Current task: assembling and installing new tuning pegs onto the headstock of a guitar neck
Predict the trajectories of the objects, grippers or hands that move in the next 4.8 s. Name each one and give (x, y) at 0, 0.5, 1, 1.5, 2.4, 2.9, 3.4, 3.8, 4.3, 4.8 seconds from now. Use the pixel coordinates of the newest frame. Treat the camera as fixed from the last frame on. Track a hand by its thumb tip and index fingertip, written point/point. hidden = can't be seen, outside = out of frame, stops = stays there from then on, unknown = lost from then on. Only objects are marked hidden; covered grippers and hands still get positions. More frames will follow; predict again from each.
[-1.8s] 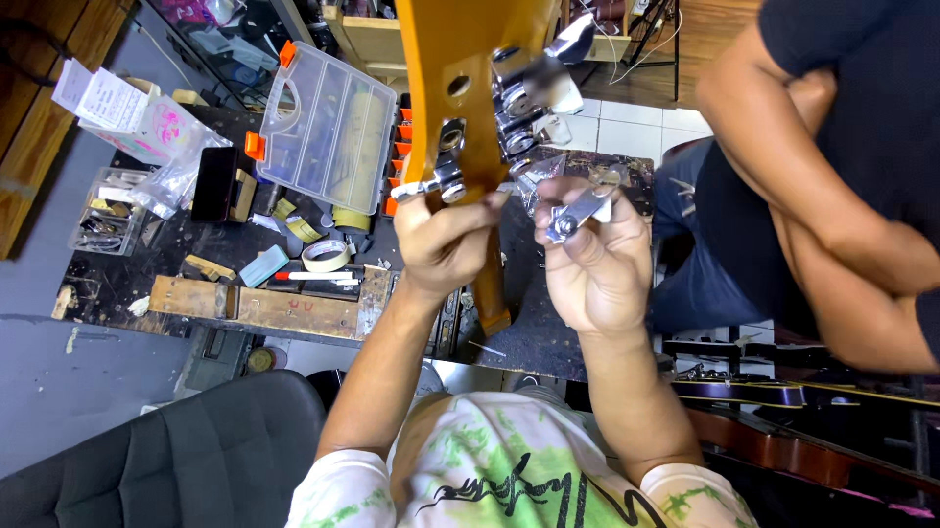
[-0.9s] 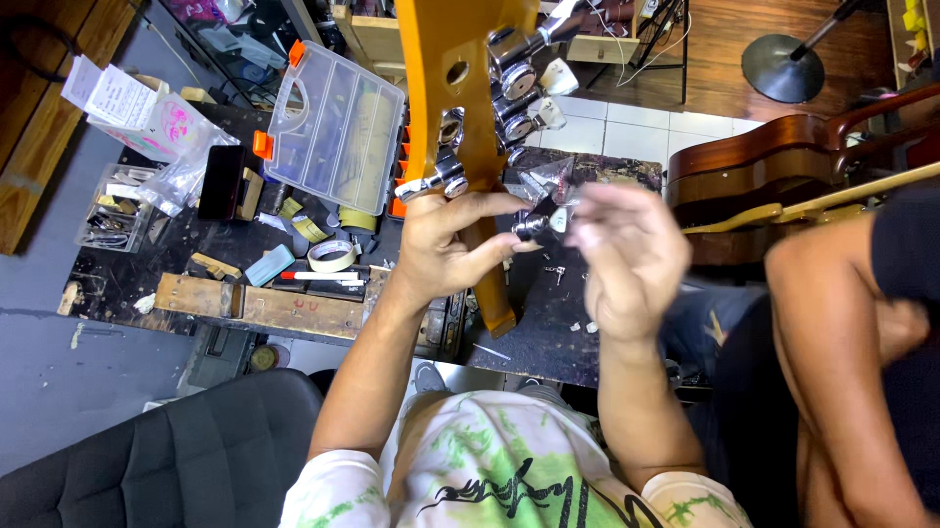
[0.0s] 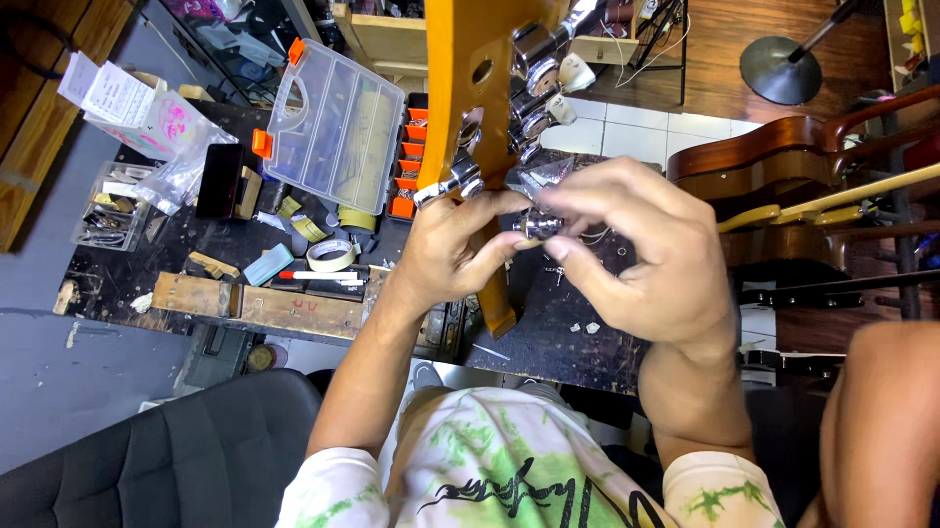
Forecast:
amber wooden guitar neck: (477, 125) (479, 126) (484, 129) (490, 127) (496, 125) (497, 122) (500, 123) (503, 125) stops
chrome tuning peg: (539, 224) (541, 225) (547, 227) (553, 227) (551, 226) (554, 224) (553, 224) (559, 227) stops
left hand: (522, 237)/(526, 202) (528, 240)/(525, 204) (535, 243)/(531, 204) (539, 247)/(535, 208) (543, 244)/(539, 204) (539, 241)/(541, 201) (546, 243)/(545, 203) (548, 244)/(547, 205) (548, 247)/(547, 206) (551, 249)/(552, 211)
right hand: (546, 232)/(542, 199) (544, 242)/(553, 199) (533, 258)/(550, 192) (549, 251)/(568, 190) (566, 230)/(572, 214) (548, 243)/(558, 212) (562, 233)/(576, 219) (552, 263)/(573, 197) (561, 237)/(571, 216) (564, 249)/(561, 238)

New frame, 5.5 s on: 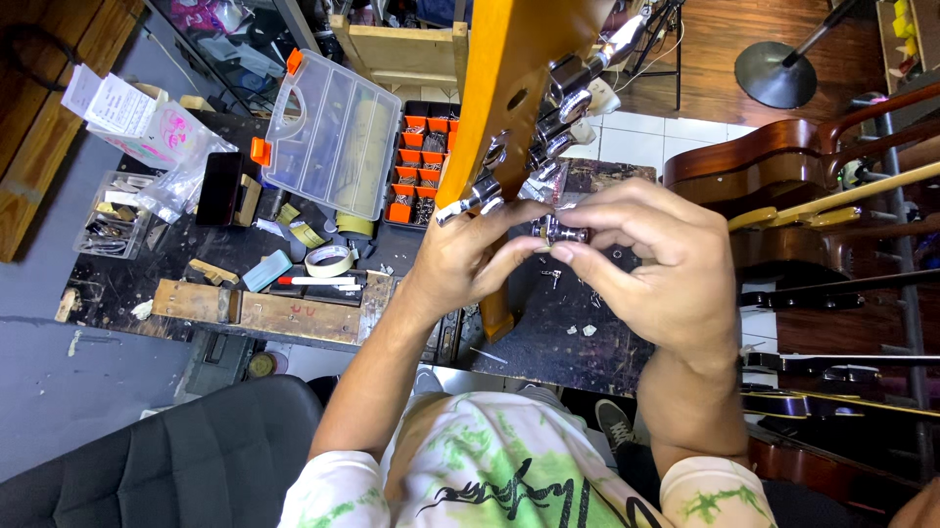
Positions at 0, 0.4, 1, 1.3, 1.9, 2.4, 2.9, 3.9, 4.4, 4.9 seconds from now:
amber wooden guitar neck: (501, 129) (497, 127) (486, 124) (484, 126) (485, 126) (470, 115) (475, 116) (471, 113) (464, 108) (462, 112)
chrome tuning peg: (554, 230) (551, 227) (543, 225) (549, 232) (544, 233) (533, 221) (537, 223) stops
small chrome threaded bushing: (576, 235) (579, 235) (584, 235) (586, 235) (616, 230) (594, 206) (586, 202) (550, 220) (555, 212) hidden
left hand: (543, 244)/(543, 209) (542, 242)/(544, 204) (538, 243)/(535, 206) (536, 245)/(531, 211) (534, 250)/(533, 216) (525, 234)/(523, 196) (526, 239)/(525, 199) (528, 236)/(527, 196) (509, 223)/(517, 196) (483, 204)/(479, 227)
right hand: (549, 246)/(559, 218) (557, 242)/(569, 214) (548, 238)/(561, 215) (572, 254)/(585, 221) (631, 246)/(624, 223) (604, 211)/(601, 199) (598, 207)/(586, 192) (556, 228)/(538, 228) (557, 221)/(544, 232) (571, 225)/(558, 243)

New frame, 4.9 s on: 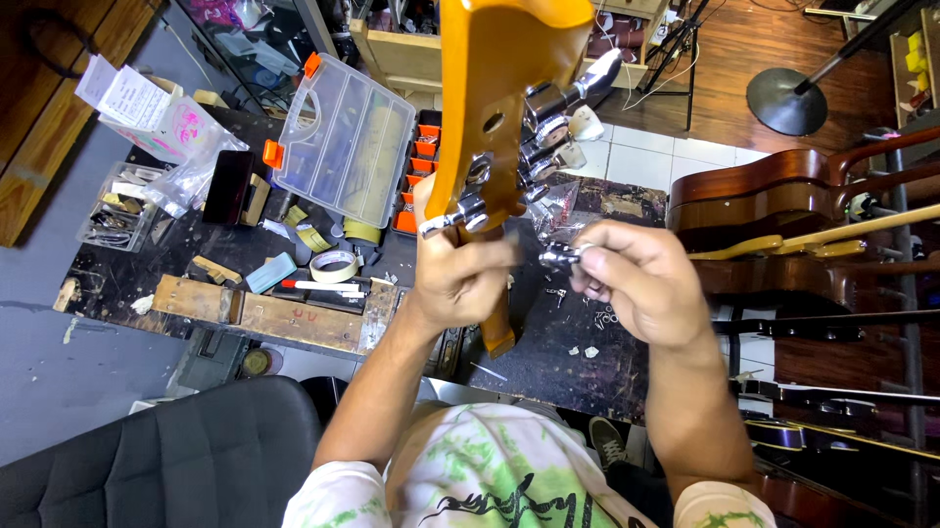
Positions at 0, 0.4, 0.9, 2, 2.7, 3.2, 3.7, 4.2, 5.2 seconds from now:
amber wooden guitar neck: (492, 144) (493, 148) (484, 144) (524, 162) (523, 192) (539, 193) (556, 201) (556, 198) (556, 208)
chrome tuning peg: (560, 257) (546, 262) (534, 255) (539, 272) (528, 267) (538, 260) (551, 271) (544, 275) (515, 310)
small chrome threaded bushing: hidden hidden hidden hidden hidden hidden (687, 234) (651, 268) hidden
left hand: (506, 237)/(501, 260) (548, 277)/(553, 243) (534, 274)/(539, 229) (504, 244)/(465, 265) (530, 326)/(482, 200) (540, 297)/(488, 200) (564, 305)/(502, 213) (556, 309)/(504, 212) (549, 273)/(495, 199)
right hand: (591, 260)/(576, 276) (570, 258)/(556, 270) (585, 255)/(550, 249) (556, 288)/(554, 259) (529, 266)/(533, 244) (522, 273)/(549, 227) (660, 254)/(670, 241) (585, 276)/(617, 276) (534, 369)/(499, 326)

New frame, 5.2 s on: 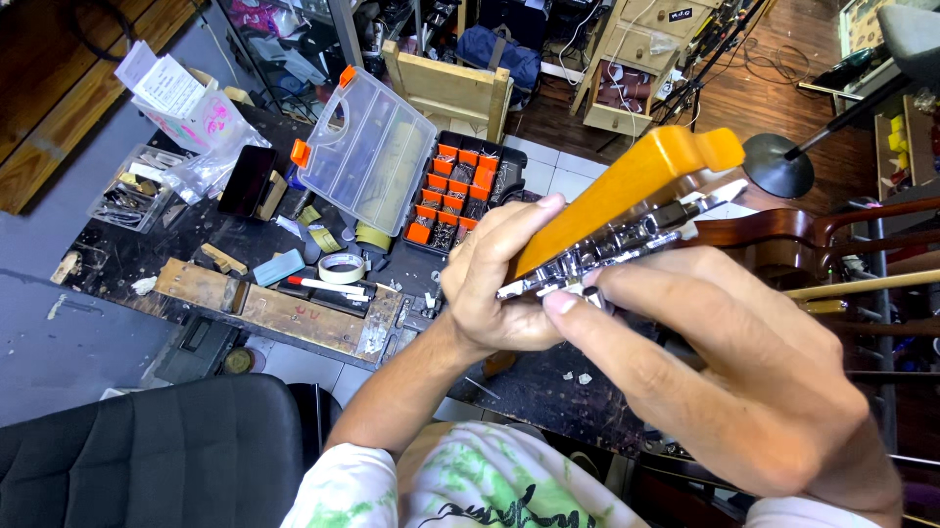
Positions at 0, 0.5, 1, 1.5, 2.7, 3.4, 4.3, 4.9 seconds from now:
amber wooden guitar neck: (599, 217) (607, 212) (612, 210) (629, 215) (586, 197) (581, 210) (599, 228) (606, 194)
chrome tuning peg: (576, 290) (536, 297) (573, 285) (552, 296) (543, 254) (522, 265) (535, 296) (540, 263)
left hand: (587, 275)/(543, 205) (540, 253)/(549, 217) (570, 267)/(567, 214) (582, 294)/(579, 217) (565, 273)/(549, 190) (545, 297)/(512, 249) (549, 337)/(573, 282) (564, 298)/(583, 263)
right hand: (589, 342)/(558, 304) (531, 352)/(531, 305) (552, 316)/(551, 277) (550, 342)/(544, 303) (611, 250)/(632, 250) (606, 273)/(629, 273) (621, 298)/(649, 297) (622, 266)/(636, 264)

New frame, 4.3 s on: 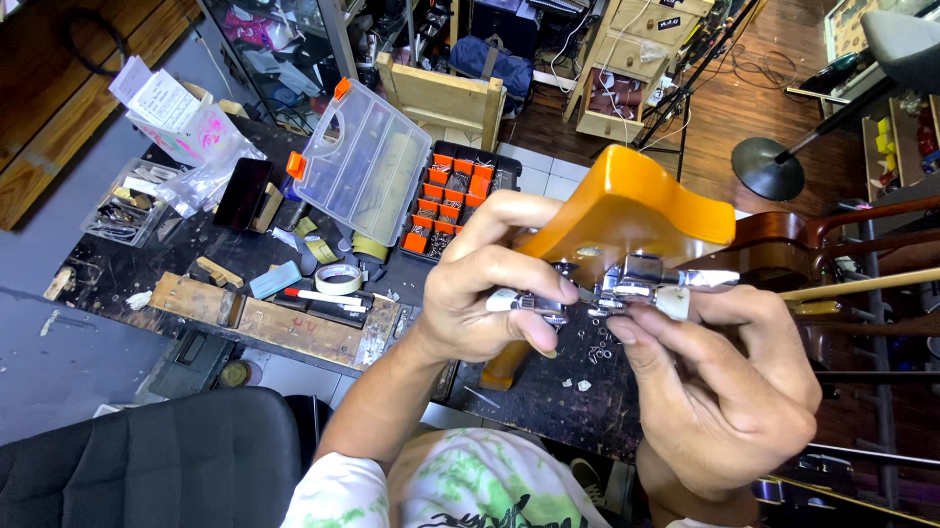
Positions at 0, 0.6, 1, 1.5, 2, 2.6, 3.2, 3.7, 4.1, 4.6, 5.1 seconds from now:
amber wooden guitar neck: (590, 238) (596, 204) (594, 191) (614, 176) (618, 174) (559, 183) (497, 192) (469, 201) (430, 211) (430, 204) (438, 202)
chrome tuning peg: (529, 305) (533, 273) (533, 261) (577, 253) (577, 258) (551, 248) (504, 256) (496, 261) (487, 257) (477, 253) (466, 249)
left hand: (543, 346)/(566, 291) (557, 307)/(576, 272) (553, 292)/(571, 249) (590, 297)/(549, 214) (616, 294)/(560, 222) (563, 279)/(534, 240) (521, 286)/(499, 238) (469, 252)/(418, 160) (453, 209)/(400, 215) (523, 230)/(424, 160) (433, 242)/(426, 190)
right hand: (614, 305)/(642, 304) (615, 274)/(628, 272) (650, 256)/(671, 256) (643, 188)/(655, 182) (644, 169)/(663, 178) (588, 182)/(606, 195) (505, 269)/(520, 227) (499, 270)/(506, 239) (464, 272)/(474, 256) (467, 253)/(475, 269) (460, 257)/(472, 235)

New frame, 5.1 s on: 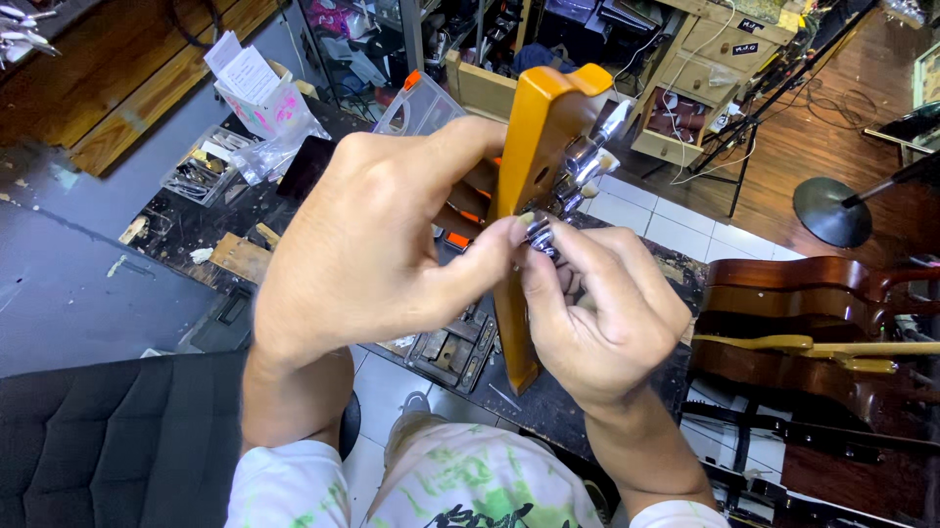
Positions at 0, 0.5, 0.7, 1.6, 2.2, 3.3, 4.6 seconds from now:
amber wooden guitar neck: (529, 183) (507, 160) (503, 160) (503, 185) (518, 176) (511, 176) (503, 210)
chrome tuning peg: (539, 236) (518, 248) (515, 251) (523, 249) (528, 248) (504, 221) (467, 235)
left hand: (519, 221)/(520, 171) (562, 195)/(434, 191) (567, 197)/(440, 195) (504, 205)/(466, 205) (533, 193)/(483, 209) (507, 214)/(501, 147) (462, 241)/(476, 179)
right hand: (532, 244)/(547, 224) (514, 246)/(528, 235) (514, 246)/(523, 249) (516, 249)/(529, 243) (527, 246)/(531, 255) (524, 231)/(537, 206) (581, 273)/(603, 249)

